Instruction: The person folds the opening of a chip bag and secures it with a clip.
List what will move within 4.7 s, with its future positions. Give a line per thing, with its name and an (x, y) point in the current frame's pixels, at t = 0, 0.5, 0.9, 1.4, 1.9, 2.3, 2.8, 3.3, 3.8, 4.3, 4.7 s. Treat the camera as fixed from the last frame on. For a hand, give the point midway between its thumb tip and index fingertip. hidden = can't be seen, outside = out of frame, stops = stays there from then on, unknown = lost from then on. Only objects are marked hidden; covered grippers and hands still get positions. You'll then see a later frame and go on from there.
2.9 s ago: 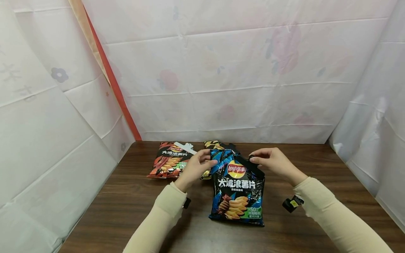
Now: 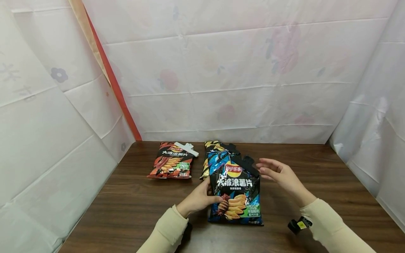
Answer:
blue chip bag with black clip: (235, 188) (235, 188) (237, 189) (242, 187) (250, 184) (256, 181) (263, 179) (271, 175) (274, 171) (275, 169) (275, 165)
left hand: (216, 184) (217, 184) (219, 184) (224, 182) (232, 179) (234, 177) (242, 176) (248, 175) (250, 177) (252, 177) (253, 175)
right hand: (255, 164) (252, 184) (251, 188) (255, 187) (263, 184) (268, 182) (277, 178) (284, 175) (287, 171) (286, 166) (285, 162)

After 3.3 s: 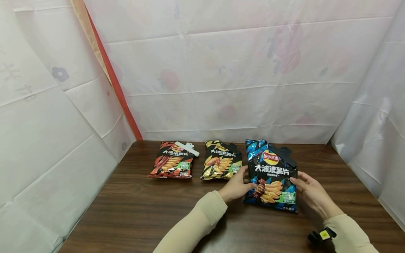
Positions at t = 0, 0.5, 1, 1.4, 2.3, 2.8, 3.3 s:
blue chip bag with black clip: (271, 175) (275, 171) (276, 169) (276, 165) (276, 165) (277, 166) hidden
left hand: (248, 175) (251, 177) (253, 177) (254, 175) stops
right hand: (285, 175) (288, 171) (287, 167) (286, 163) (289, 161) (290, 161) unknown

